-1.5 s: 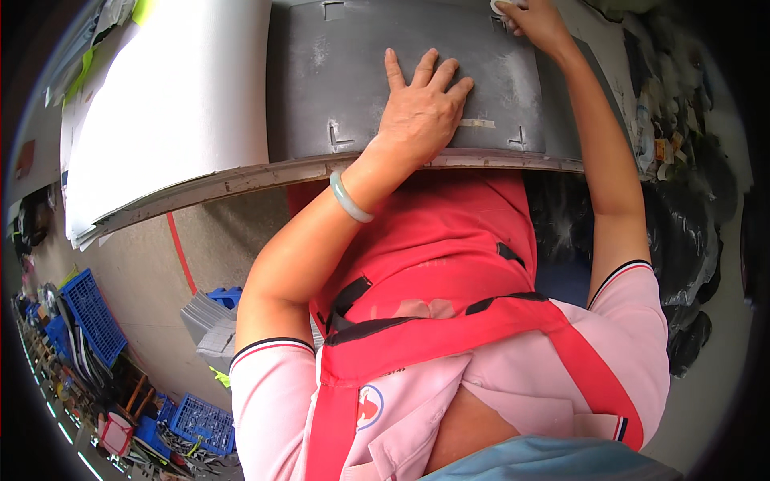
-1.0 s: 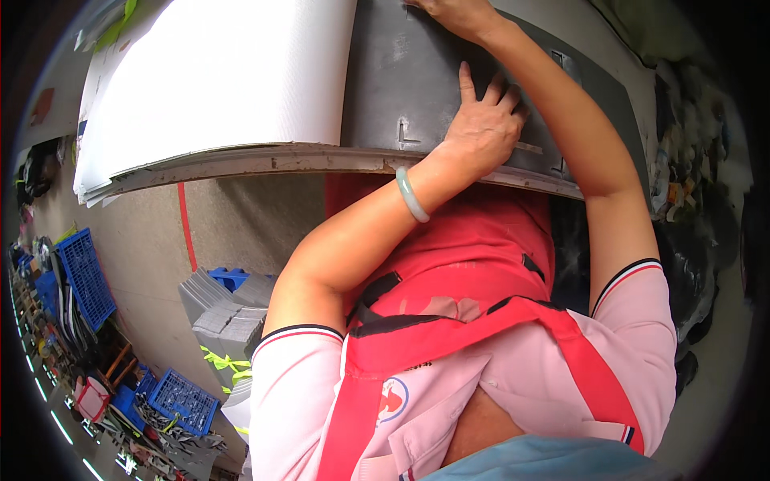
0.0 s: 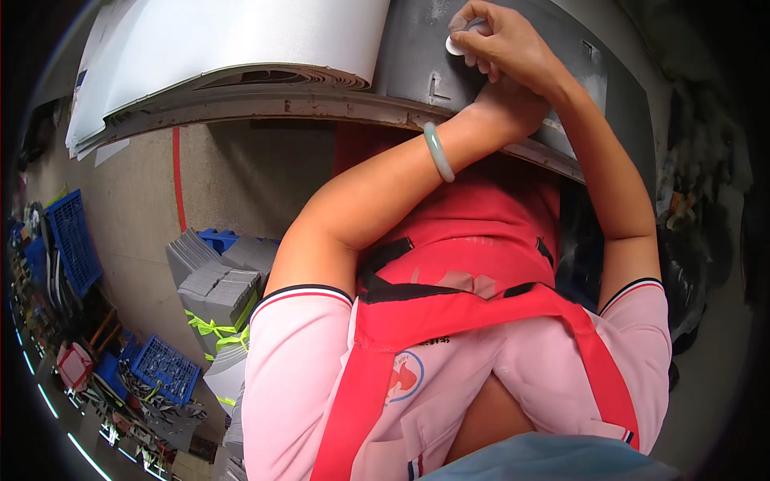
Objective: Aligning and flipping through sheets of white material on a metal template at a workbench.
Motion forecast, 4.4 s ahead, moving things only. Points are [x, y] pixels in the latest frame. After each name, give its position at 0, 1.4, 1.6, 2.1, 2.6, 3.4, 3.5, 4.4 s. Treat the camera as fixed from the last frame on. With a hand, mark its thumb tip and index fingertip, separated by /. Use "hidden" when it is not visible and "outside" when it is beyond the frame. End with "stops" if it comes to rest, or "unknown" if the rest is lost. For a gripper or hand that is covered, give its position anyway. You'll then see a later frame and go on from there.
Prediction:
dark gray slotted template: [505, 66] [505, 66] [513, 78] [619, 153] [642, 172] [612, 145] [608, 143] [664, 177]
round white chalk: [456, 44] [604, 85] [611, 83] [688, 120] hidden hidden hidden hidden
gray sheet with white backing: [628, 120] [628, 120] [628, 120] [628, 120] [628, 120] [505, 111] [502, 111] [481, 74]
left hand: [536, 105]/[543, 87] [541, 98]/[543, 83] [541, 94]/[544, 80] [519, 154]/[526, 141] [485, 109]/[490, 100] [447, 101]/[455, 91] [447, 103]/[455, 95] [551, 136]/[568, 132]
right hand: [459, 34]/[463, 36] [605, 81]/[604, 80] [611, 84]/[605, 80] [689, 128]/[688, 113] [692, 138]/[693, 130] [673, 125]/[665, 109] [671, 124]/[662, 107] [686, 151]/[674, 121]

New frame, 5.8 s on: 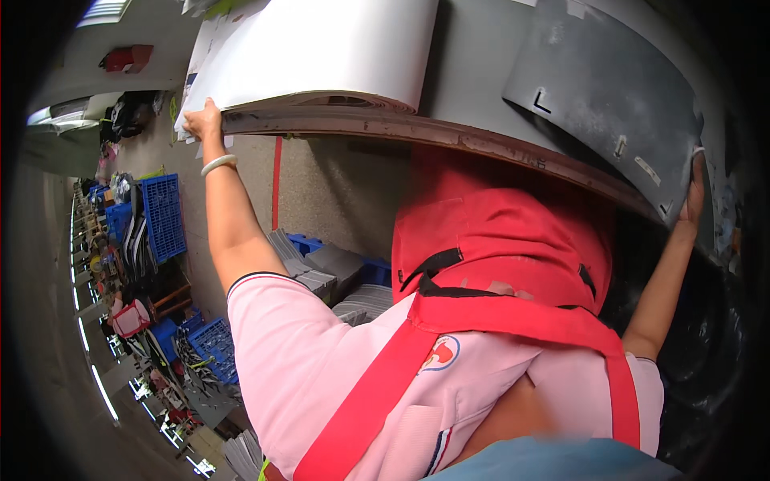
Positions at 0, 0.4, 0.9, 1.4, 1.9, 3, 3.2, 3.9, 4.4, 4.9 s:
dark gray slotted template: [614, 96] [553, 101] [543, 108] [537, 108] [543, 108] [538, 93] stops
round white chalk: [699, 152] [645, 102] hidden hidden hidden [621, 168] [614, 164] [633, 123] [629, 94] [623, 69]
gray sheet with white backing: [319, 48] [339, 51] stops
left hand: [212, 93]/[194, 108] [469, 123]/[477, 111] [466, 127]/[471, 116] unknown
right hand: [694, 154]/[679, 137] [642, 100]/[640, 104] [639, 105]/[640, 114] [635, 105]/[637, 113] [632, 102]/[634, 113] [622, 169]/[623, 163] [616, 166]/[619, 161] [632, 124]/[633, 130] [617, 60]/[620, 61] [626, 62]/[628, 63]

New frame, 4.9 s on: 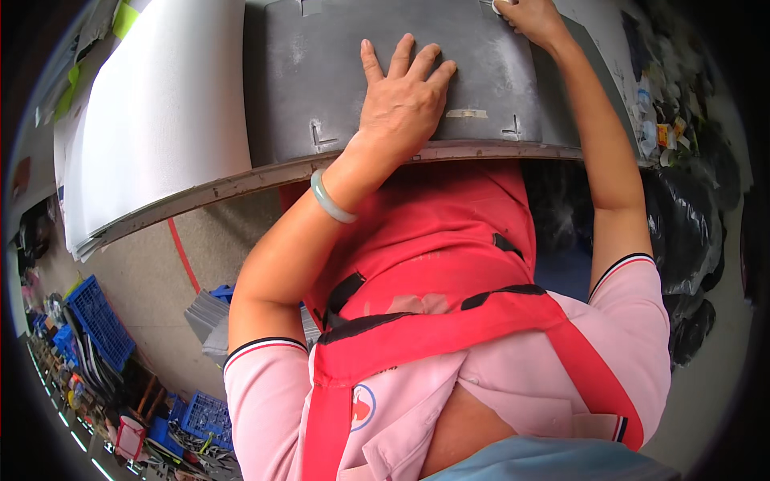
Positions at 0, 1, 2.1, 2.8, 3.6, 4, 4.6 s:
dark gray slotted template: [397, 70] [397, 70] [397, 70] [397, 70] [397, 70] [397, 70] [440, 58]
round white chalk: [498, 7] hidden outside [335, 116] [337, 117] [521, 36] [581, 21]
left hand: [435, 86]/[449, 64] [449, 89]/[453, 65] [450, 83]/[454, 61] [459, 87]/[459, 55] [447, 80]/[453, 52] [448, 79]/[448, 62] [444, 173]/[462, 157]
right hand: outside outside outside [322, 105]/[333, 101] [338, 107]/[347, 87] [510, 29]/[515, 26] [573, 31]/[550, 20]

